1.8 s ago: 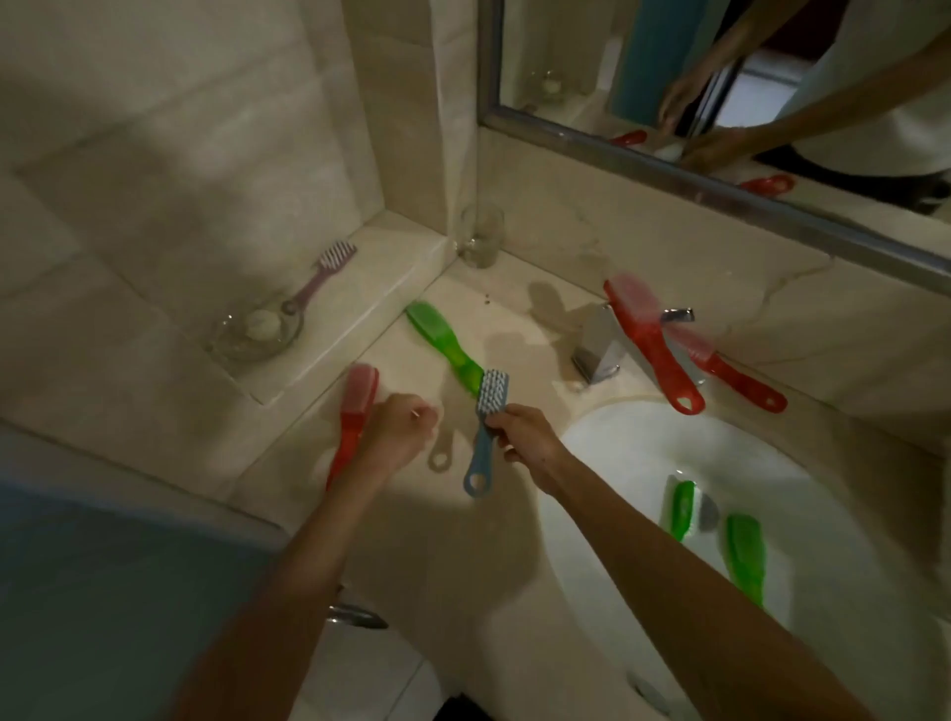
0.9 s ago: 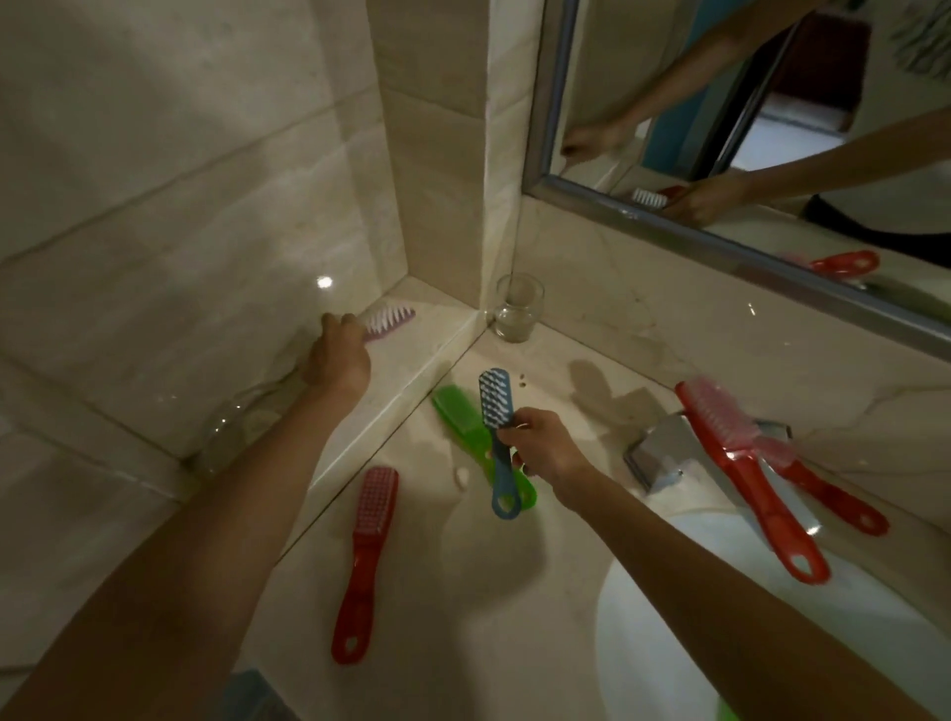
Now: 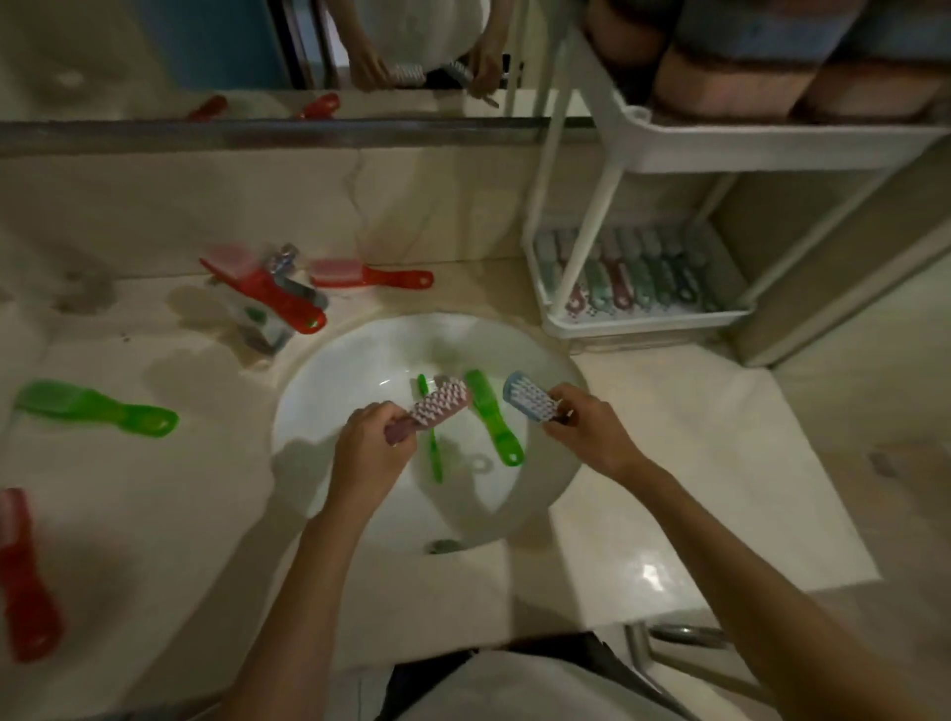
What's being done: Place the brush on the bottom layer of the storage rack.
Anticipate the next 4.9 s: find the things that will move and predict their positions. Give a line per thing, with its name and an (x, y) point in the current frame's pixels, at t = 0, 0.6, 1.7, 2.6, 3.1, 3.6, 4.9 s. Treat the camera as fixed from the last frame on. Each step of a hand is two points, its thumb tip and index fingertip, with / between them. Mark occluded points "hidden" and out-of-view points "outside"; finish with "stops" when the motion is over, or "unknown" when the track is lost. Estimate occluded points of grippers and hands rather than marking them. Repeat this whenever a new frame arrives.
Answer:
small blue brush: (547, 406) (650, 291) hidden hidden hidden (610, 313) (610, 313)
small purple brush: (416, 419) (563, 334) (623, 323) (648, 320) (639, 319) (680, 315) (680, 315)
green brush: (431, 434) (431, 434) (431, 434) (431, 434) (431, 434) (431, 434) (535, 383)
green brush: (493, 418) (493, 418) (493, 418) (493, 418) (493, 418) (493, 418) (663, 325)
left hand: (405, 429)/(402, 430) (553, 340)/(545, 338) (631, 320)/(620, 322) (596, 317)/(602, 313) (597, 320)/(605, 297) (439, 435)/(420, 427) (528, 402)/(524, 391)
right hand: (546, 427)/(546, 403) (641, 298)/(633, 279) (665, 336)/(634, 313) (714, 301)/(687, 280) (689, 308)/(683, 314) (528, 427)/(527, 421) (656, 357)/(665, 342)

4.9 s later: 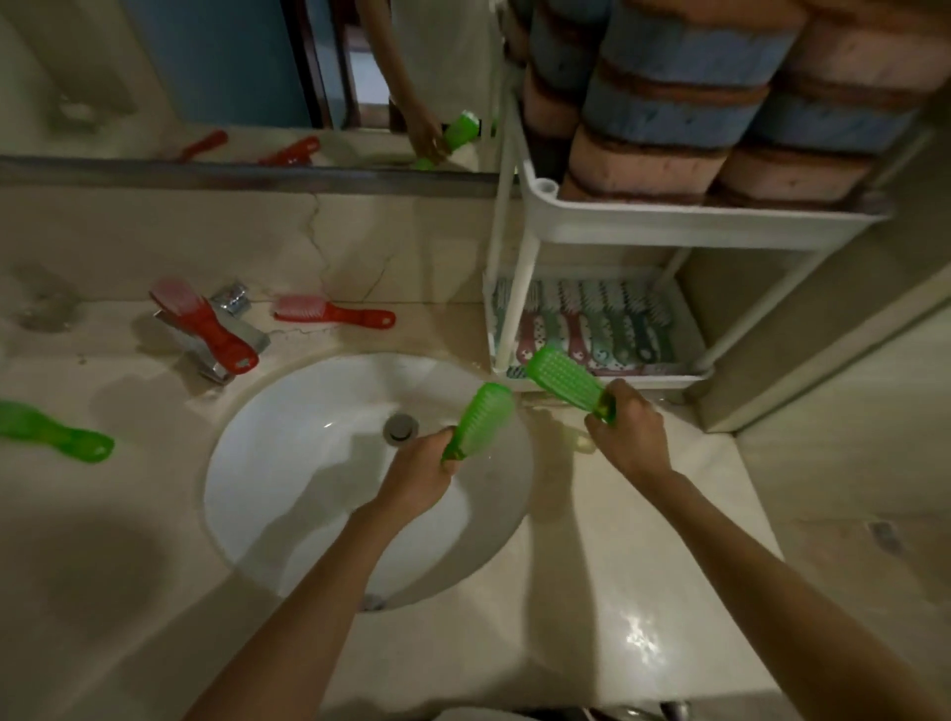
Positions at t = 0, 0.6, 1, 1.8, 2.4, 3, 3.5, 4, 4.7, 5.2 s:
green brush: (465, 437) (514, 427) (524, 422) (588, 337) (557, 330) (559, 328) (538, 318) stops
green brush: (585, 391) (568, 341) (567, 354) stops
red brush: (207, 327) (207, 327) (207, 327) (207, 327) (207, 327) (207, 327) (207, 327) (215, 332) (181, 289) (265, 333)
red brush: (334, 314) (334, 314) (334, 314) (334, 314) (334, 314) (334, 314) (334, 314) (334, 314) (344, 324) (396, 344)
left hand: (456, 457)/(457, 444) (514, 439)/(511, 441) (514, 431)/(512, 434) (577, 343)/(586, 350) (538, 370)/(541, 336) (533, 377)/(535, 347) (328, 383)/(339, 360) (210, 295)/(161, 285) (169, 276)/(144, 254) (281, 263)/(274, 294)
right hand: (593, 419)/(605, 404) (572, 353)/(565, 336) (572, 359)/(556, 342) (614, 349)/(599, 356) (576, 312)/(568, 324) (583, 340)/(564, 324) (450, 404)/(438, 389) (346, 343)/(351, 323) (353, 320)/(358, 310) (396, 359)/(404, 347)

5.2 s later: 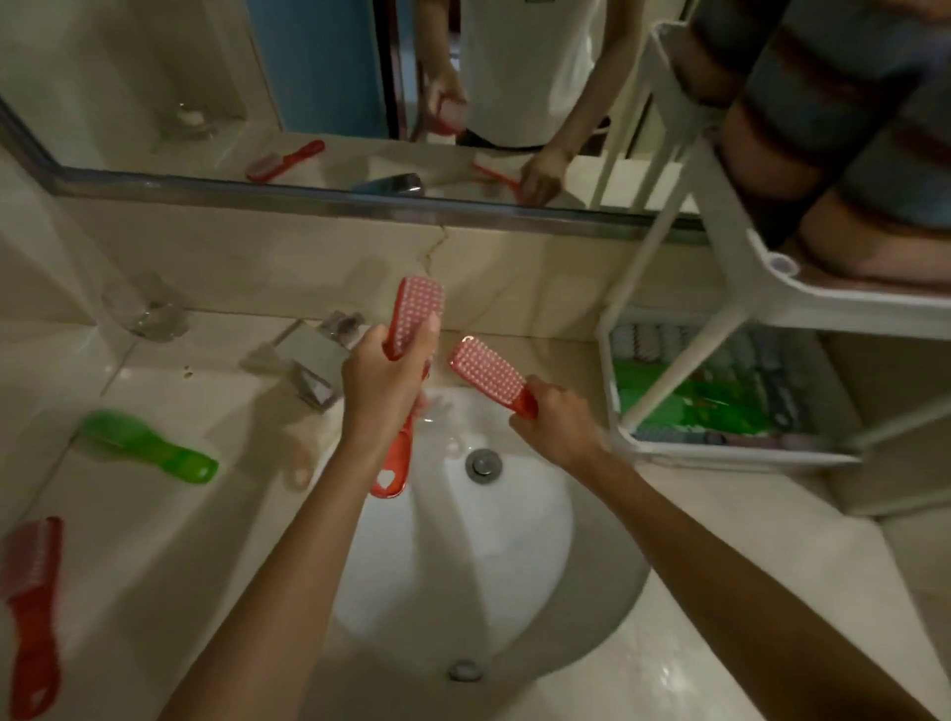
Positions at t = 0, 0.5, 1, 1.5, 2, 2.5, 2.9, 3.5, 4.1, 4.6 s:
red brush: (404, 387) (632, 510) (727, 477) (728, 469) (743, 404) (750, 400) (745, 408) (750, 409) (759, 415) (764, 414)
red brush: (519, 395) (768, 475) (769, 384) (745, 381) stops
left hand: (433, 314)/(421, 347) (688, 469)/(669, 457) (728, 425)/(693, 402) (707, 413)/(670, 399) (708, 376)/(667, 373) (690, 368)/(695, 352) (705, 364)/(695, 340) (708, 374)/(691, 359) (704, 368)/(695, 354) (620, 480)/(616, 472)
right hand: (519, 412)/(526, 398) (764, 488)/(772, 448) (773, 385)/(769, 383) (755, 385)/(744, 369) (759, 424)/(747, 402) (771, 411)/(749, 391) (769, 414)/(746, 390) (761, 418)/(748, 391) (771, 419)/(766, 397) (705, 485)/(675, 466)

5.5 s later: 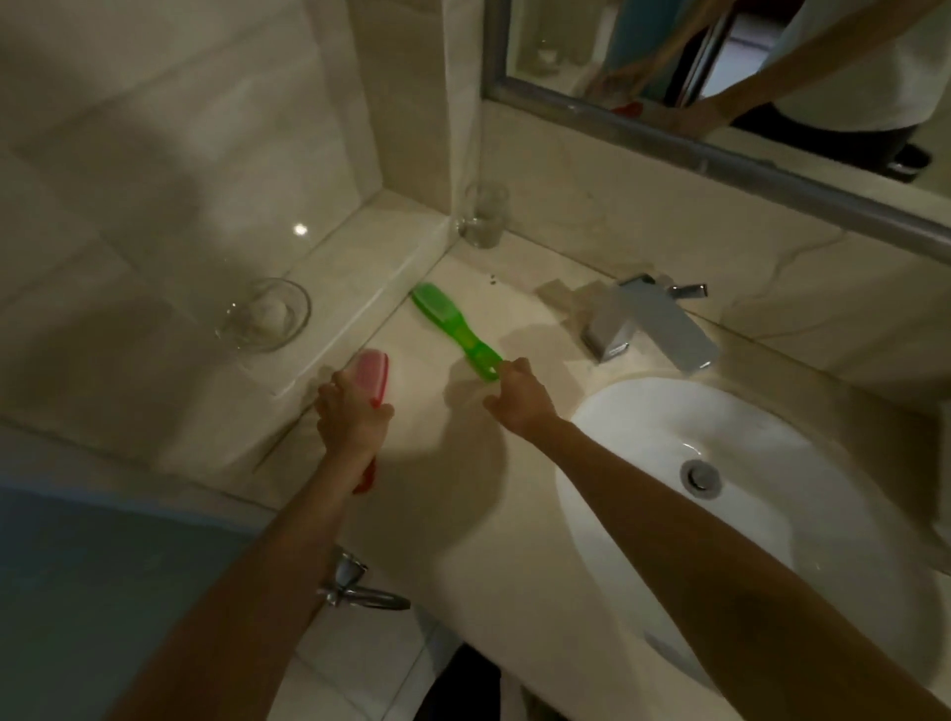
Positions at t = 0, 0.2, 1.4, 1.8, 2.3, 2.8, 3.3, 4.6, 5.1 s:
green brush: (459, 330) (456, 328) (732, 511) outside outside outside outside outside outside
red brush: (367, 416) (363, 411) (821, 542) outside outside outside outside outside outside
left hand: (387, 410)/(340, 379) (381, 419)/(340, 386) (728, 551)/(708, 517) outside outside outside outside outside outside
right hand: (487, 397)/(497, 369) (471, 373)/(488, 347) (841, 529)/(824, 494) outside outside outside outside outside outside

